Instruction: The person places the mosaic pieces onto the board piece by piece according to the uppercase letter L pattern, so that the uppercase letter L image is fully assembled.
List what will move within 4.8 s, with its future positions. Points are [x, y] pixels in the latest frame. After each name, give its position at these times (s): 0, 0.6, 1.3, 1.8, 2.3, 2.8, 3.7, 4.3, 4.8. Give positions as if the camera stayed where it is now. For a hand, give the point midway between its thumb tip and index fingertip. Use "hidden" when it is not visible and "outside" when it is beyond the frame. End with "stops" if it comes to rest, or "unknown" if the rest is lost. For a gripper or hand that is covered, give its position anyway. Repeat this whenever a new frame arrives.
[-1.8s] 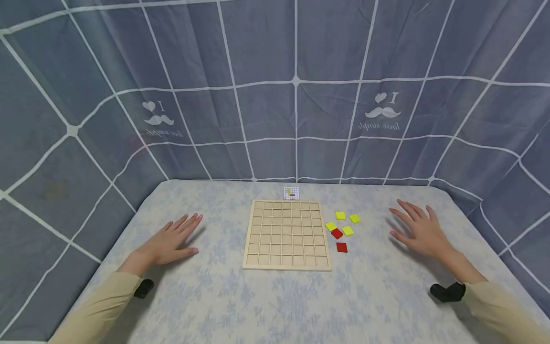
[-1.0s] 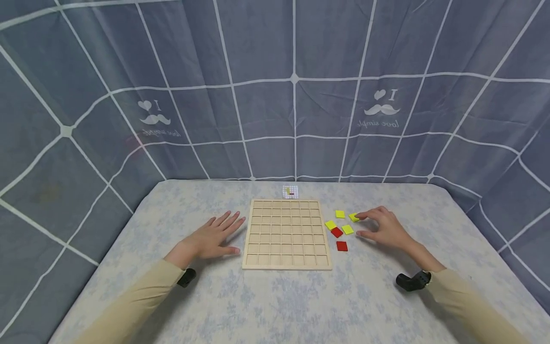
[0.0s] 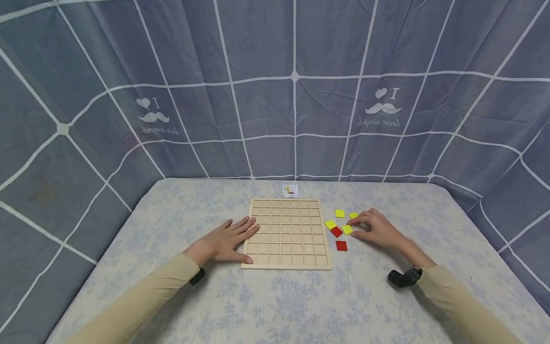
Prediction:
yellow square mosaic tile: [347, 229] [348, 226] [325, 213] [301, 207] [282, 205] [276, 209] stops
right hand: [348, 232] [349, 229] [326, 216] [300, 210] [283, 208] [275, 210] [275, 210] [296, 200] [327, 196]

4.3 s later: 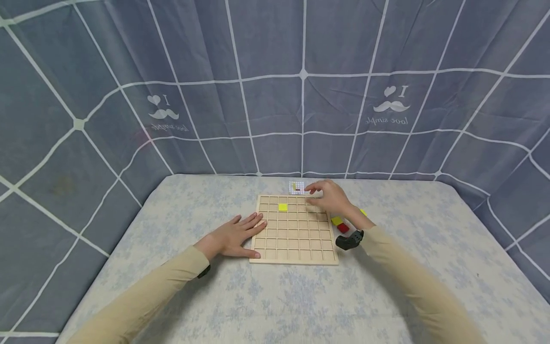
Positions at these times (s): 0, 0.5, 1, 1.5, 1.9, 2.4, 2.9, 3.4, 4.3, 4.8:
yellow square mosaic tile: [362, 211] [362, 211] [362, 211] [362, 211] [360, 214] [358, 211] [343, 208] [317, 210] [285, 213] [283, 214]
right hand: [303, 196] [334, 193] [357, 201] [360, 213] [360, 215] [358, 214] [344, 211] [317, 212] [285, 214] [282, 215]

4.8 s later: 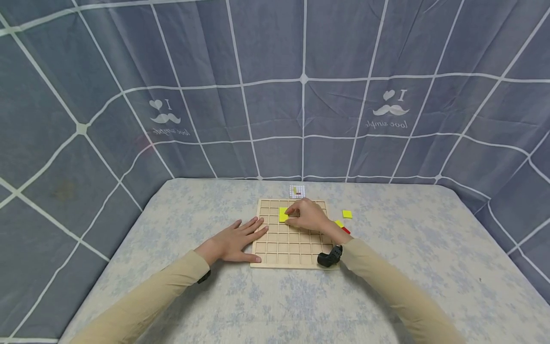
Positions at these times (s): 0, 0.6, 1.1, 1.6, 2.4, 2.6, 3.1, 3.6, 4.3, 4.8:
yellow square mosaic tile: [347, 213] [347, 213] [347, 213] [347, 213] [347, 214] [348, 213] [347, 215] [336, 212] [303, 217] [288, 224]
right hand: [282, 219] [283, 218] [305, 209] [334, 206] [348, 216] [348, 216] [348, 217] [336, 215] [302, 219] [287, 226]

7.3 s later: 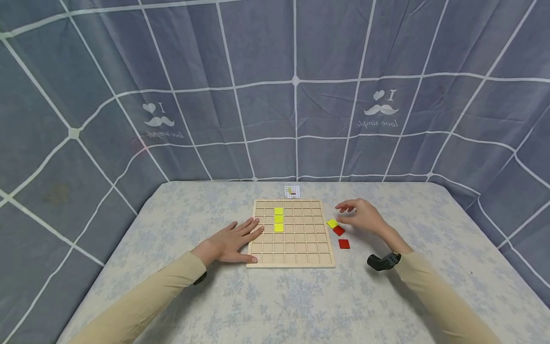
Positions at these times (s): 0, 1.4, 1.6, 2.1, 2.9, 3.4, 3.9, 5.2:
yellow square mosaic tile: [333, 224] [331, 220] [332, 221] [333, 222] [323, 223] [303, 227] [284, 233] [278, 236]
right hand: [334, 215] [329, 222] [330, 222] [332, 223] [322, 226] [302, 231] [283, 236] [278, 239]

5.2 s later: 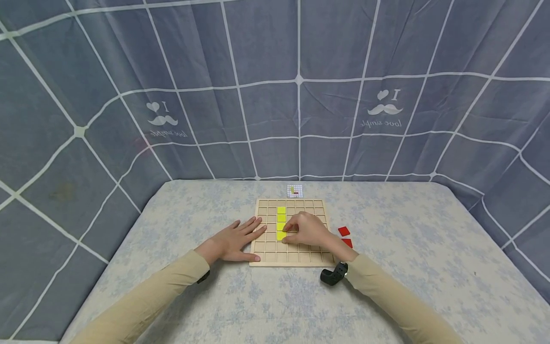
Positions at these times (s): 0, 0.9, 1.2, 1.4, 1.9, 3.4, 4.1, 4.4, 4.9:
red square mosaic tile: [344, 230] [344, 230] [344, 230] [344, 230] [344, 231] [337, 227] [306, 229] [297, 233] [293, 235]
right hand: [280, 238] [310, 221] [328, 223] [336, 226] [344, 233] [338, 229] [306, 231] [297, 235] [293, 238]

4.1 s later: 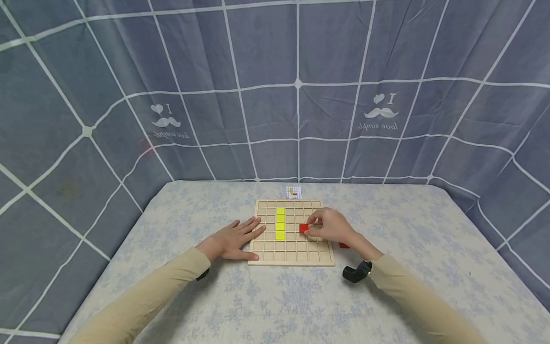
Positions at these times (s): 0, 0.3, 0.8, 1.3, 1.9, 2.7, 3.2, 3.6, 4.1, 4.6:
red square mosaic tile: [304, 228] [295, 232] [291, 235] stops
red square mosaic tile: [344, 246] [344, 246] [344, 246] [344, 246] [344, 246] [344, 246] [344, 246] [344, 242] [339, 237] [321, 233]
right hand: [304, 231] [296, 234] [292, 237] [291, 237] [300, 233] [340, 226] [345, 241] [346, 245] [341, 240] [321, 236]

